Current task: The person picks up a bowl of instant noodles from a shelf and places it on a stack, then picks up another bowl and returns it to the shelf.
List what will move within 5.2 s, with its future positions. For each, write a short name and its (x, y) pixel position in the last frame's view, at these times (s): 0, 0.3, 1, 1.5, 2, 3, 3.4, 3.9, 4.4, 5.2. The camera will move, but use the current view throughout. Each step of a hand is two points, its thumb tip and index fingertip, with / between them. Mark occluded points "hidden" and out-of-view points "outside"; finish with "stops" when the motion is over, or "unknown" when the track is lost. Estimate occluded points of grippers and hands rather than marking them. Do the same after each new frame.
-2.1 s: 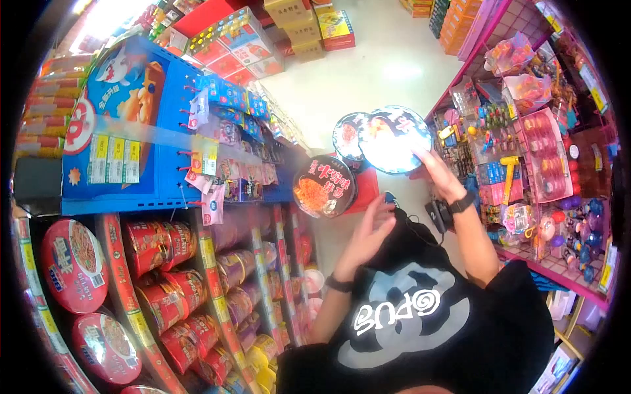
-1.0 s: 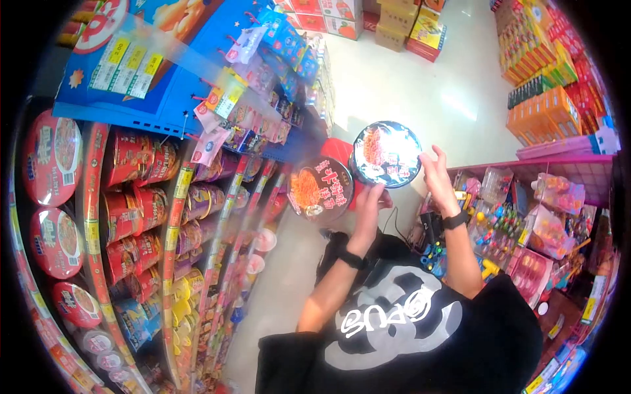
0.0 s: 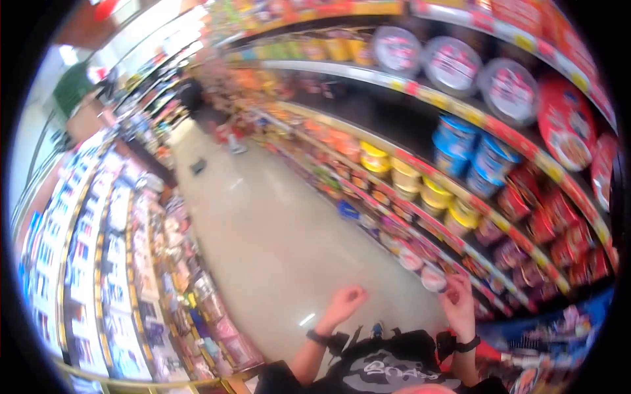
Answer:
left hand: (366, 293)/(362, 298) (309, 295)/(312, 298) (305, 221)/(308, 226) (300, 222)/(302, 225) (252, 218)/(255, 221) (245, 189)/(245, 194) (257, 134)/(258, 137) (268, 120)/(270, 119) (266, 101)/(262, 95) (276, 91)/(272, 81)
right hand: (445, 297)/(448, 279) (364, 268)/(360, 247) (357, 198)/(350, 184) (336, 185)/(332, 173) (268, 158)/(264, 149) (261, 121)/(259, 121) (278, 99)/(276, 96) (289, 100)/(291, 96) (286, 90)/(295, 83) (289, 80)/(305, 82)

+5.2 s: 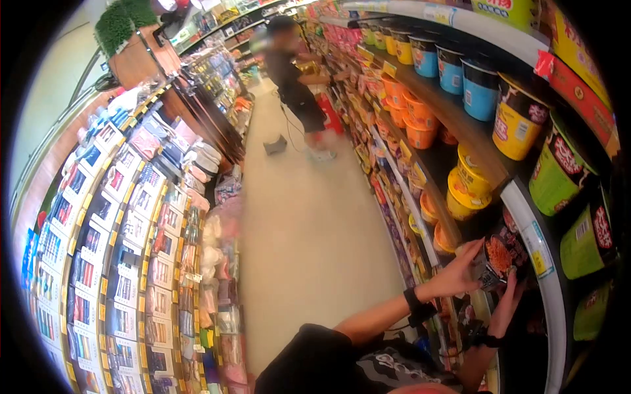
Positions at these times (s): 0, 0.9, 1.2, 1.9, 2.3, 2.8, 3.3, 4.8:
black instant noodle bowl: (498, 258) (473, 321) (448, 341) (388, 390) outside outside outside hidden
left hand: (480, 283)/(485, 234) (438, 326)/(445, 310) (410, 335)/(411, 328) (359, 372)/(357, 370) outside outside outside unknown
right hand: (516, 271)/(526, 270) (485, 343)/(500, 319) (457, 366)/(476, 341) outside outside outside unknown

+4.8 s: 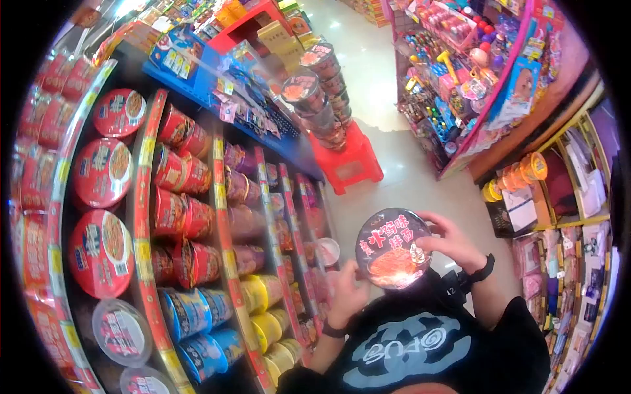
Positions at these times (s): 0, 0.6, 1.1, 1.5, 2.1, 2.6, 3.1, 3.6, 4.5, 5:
black instant noodle bowl: (394, 248) (390, 134) (339, 94) (287, 69) (288, 75) (286, 75) (286, 75) (286, 75) hidden hidden
left hand: (371, 274)/(367, 269) (376, 158)/(368, 153) (325, 111)/(319, 107) (278, 87)/(275, 83) (278, 94)/(274, 94) (274, 108)/(269, 107) (297, 143)/(293, 142) (331, 242)/(328, 245) (400, 345)/(399, 347) (370, 372)/(366, 375)
right hand: (417, 243)/(413, 216) (412, 120)/(404, 113) (356, 80)/(355, 77) (298, 52)/(298, 57) (292, 60)/(293, 62) (308, 42)/(305, 40) (301, 57)/(283, 60) (313, 163)/(291, 174) (324, 353)/(317, 363) (320, 377)/(319, 384)

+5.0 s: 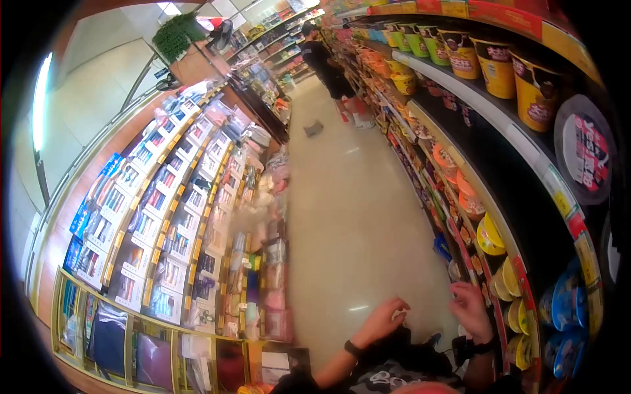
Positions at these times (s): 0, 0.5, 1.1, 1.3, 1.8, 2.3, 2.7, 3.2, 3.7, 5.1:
black instant noodle bowl: hidden hidden (458, 96) (458, 96) (458, 96) (458, 96) hidden hidden hidden (373, 159)
left hand: (402, 316)/(406, 310) (382, 277)/(386, 272) (331, 242)/(333, 239) (325, 237)/(327, 234) (330, 225)/(333, 220) (361, 203)/(364, 200) (402, 174)/(408, 171) (441, 102)/(439, 86) (448, 86)/(448, 75) (344, 157)/(345, 151)
right hand: (450, 308)/(452, 292) (423, 259)/(427, 247) (386, 213)/(394, 205) (375, 203)/(383, 194) (385, 188)/(394, 178) (445, 155)/(456, 144) (470, 135)/(485, 127) (517, 133)/(519, 135) (512, 128)/(523, 130) (367, 159)/(382, 151)

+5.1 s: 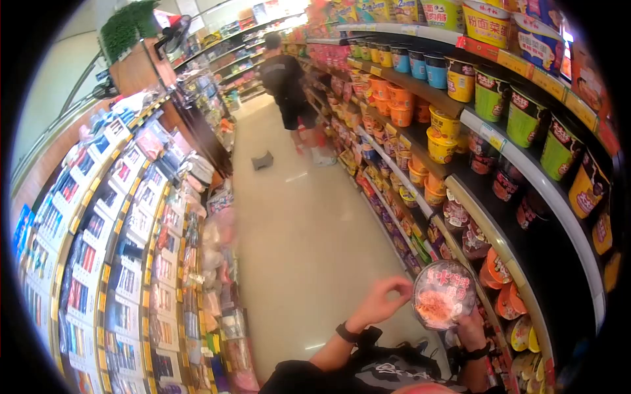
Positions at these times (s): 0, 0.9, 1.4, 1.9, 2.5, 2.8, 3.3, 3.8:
black instant noodle bowl: (444, 295) outside outside hidden hidden hidden hidden hidden
left hand: (408, 297)/(410, 288) (442, 369)/(452, 360) outside unknown
right hand: (458, 315)/(460, 286) outside unknown

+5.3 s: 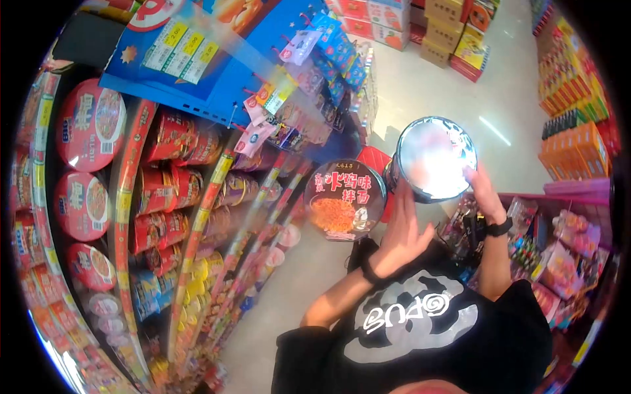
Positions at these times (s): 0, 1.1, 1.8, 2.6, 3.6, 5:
black instant noodle bowl: (436, 159) (415, 201) hidden hidden hidden hidden
left hand: (431, 222)/(406, 181) (346, 297)/(342, 281) (294, 364)/(284, 363) (220, 350)/(213, 349) (244, 393)/(245, 393) (171, 353)/(171, 352)
right hand: (463, 169)/(457, 153) (472, 203)/(491, 164) (267, 381)/(253, 383) (212, 348)/(207, 346) outside (151, 321)/(150, 318)

